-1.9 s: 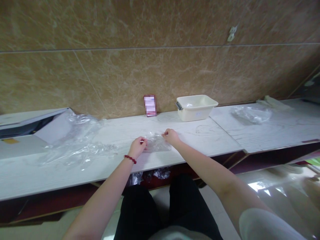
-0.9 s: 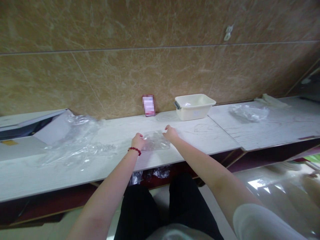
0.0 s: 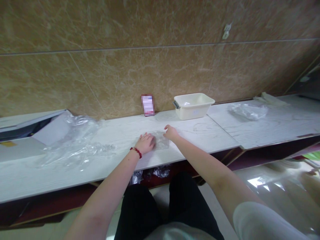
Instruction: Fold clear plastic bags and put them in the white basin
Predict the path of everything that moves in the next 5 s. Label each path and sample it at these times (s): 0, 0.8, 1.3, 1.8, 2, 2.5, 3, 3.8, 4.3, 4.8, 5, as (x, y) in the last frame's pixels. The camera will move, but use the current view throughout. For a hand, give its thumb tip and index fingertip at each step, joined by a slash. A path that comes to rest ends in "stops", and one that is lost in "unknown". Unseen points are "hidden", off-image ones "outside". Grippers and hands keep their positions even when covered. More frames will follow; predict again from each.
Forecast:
clear plastic bag: (157, 140) (154, 142) (157, 142) (156, 141) (157, 142) (158, 141) (160, 142) (159, 132) (148, 129) stops
left hand: (153, 143)/(153, 137) (152, 147)/(150, 139) (154, 138)/(153, 134) (152, 140)/(150, 134) (150, 140)/(147, 134) (150, 140)/(146, 134) (163, 153)/(159, 139) (154, 126)/(158, 125) (142, 125)/(146, 123) (143, 128)/(146, 125) (143, 130)/(145, 124)
right hand: (165, 134)/(165, 129) (155, 140)/(157, 133) (157, 140)/(161, 132) (160, 138)/(161, 131) (165, 136)/(166, 130) (169, 148)/(168, 148) (169, 147)/(169, 147) (176, 122)/(169, 126) (154, 123)/(153, 125) stops

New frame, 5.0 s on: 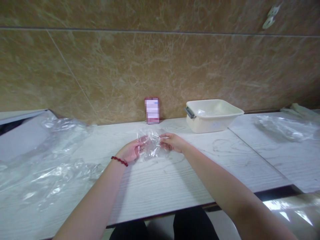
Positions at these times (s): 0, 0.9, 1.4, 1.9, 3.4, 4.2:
left hand: (144, 144)/(148, 137) (138, 135)/(143, 139) (144, 138)/(146, 135) (145, 139)/(146, 134) (144, 143)/(145, 133) (143, 143)/(143, 130)
right hand: (160, 140)/(159, 138) (163, 138)/(163, 137) (163, 134)/(166, 134) (155, 146)/(156, 146) (160, 139)/(160, 136) (159, 141)/(157, 138)

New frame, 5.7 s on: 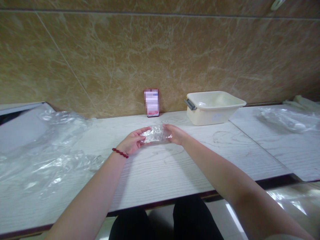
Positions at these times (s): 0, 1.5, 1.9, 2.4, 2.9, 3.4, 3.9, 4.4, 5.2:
left hand: (147, 138)/(150, 128) (157, 146)/(158, 133) (156, 148)/(156, 133) (154, 143)/(154, 129) (153, 138)/(150, 125) (146, 132)/(143, 123) (151, 136)/(152, 130) (153, 137)/(154, 130) (154, 137)/(151, 127)
right hand: (162, 124)/(162, 128) (157, 137)/(156, 131) (162, 134)/(162, 127) (162, 129)/(162, 129) (158, 129)/(155, 133) (161, 126)/(163, 127) (159, 129)/(159, 130) (160, 130)/(161, 126) (158, 130)/(159, 131)

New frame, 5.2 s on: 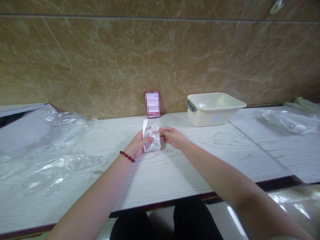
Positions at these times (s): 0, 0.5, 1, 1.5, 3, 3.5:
left hand: (155, 138)/(152, 128) (157, 140)/(154, 130) (157, 140)/(153, 128) (156, 140)/(149, 123) (156, 144)/(154, 126) (157, 145)/(151, 124)

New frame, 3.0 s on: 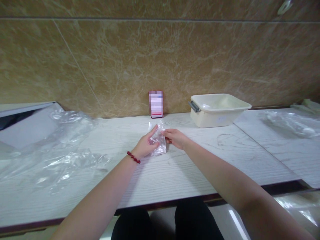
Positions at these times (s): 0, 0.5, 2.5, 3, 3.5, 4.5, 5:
clear plastic bag: (158, 138) (159, 137) hidden (206, 105) (207, 105) (209, 105) hidden
left hand: (159, 144)/(157, 126) (160, 145)/(155, 124) (157, 136)/(153, 124) (157, 137)/(154, 125) (157, 137)/(155, 127) (158, 138)/(158, 131) (157, 140)/(160, 135)

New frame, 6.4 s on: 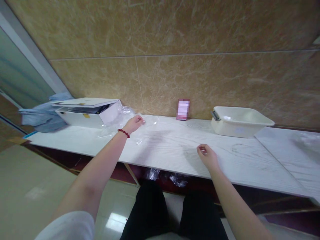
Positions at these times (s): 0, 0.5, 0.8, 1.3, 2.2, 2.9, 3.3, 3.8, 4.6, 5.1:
clear plastic bag: (145, 129) (172, 134) (179, 141) (186, 146) (186, 115) (183, 129) (181, 137) (186, 140) (183, 143) (183, 140)
left hand: (144, 121)/(143, 122) (162, 127)/(163, 129) (165, 133)/(167, 133) (178, 137)/(175, 125) (179, 106)/(178, 106) (174, 135)/(176, 134) (169, 141)/(172, 140) (181, 148)/(183, 141) unknown
right hand: (198, 148)/(198, 148) (192, 144)/(193, 134) (190, 138)/(190, 137) (194, 129)/(197, 131) (196, 101)/(194, 103) (194, 137)/(189, 137) (192, 150)/(188, 150) (194, 144)/(190, 142) (180, 137)/(180, 131) unknown

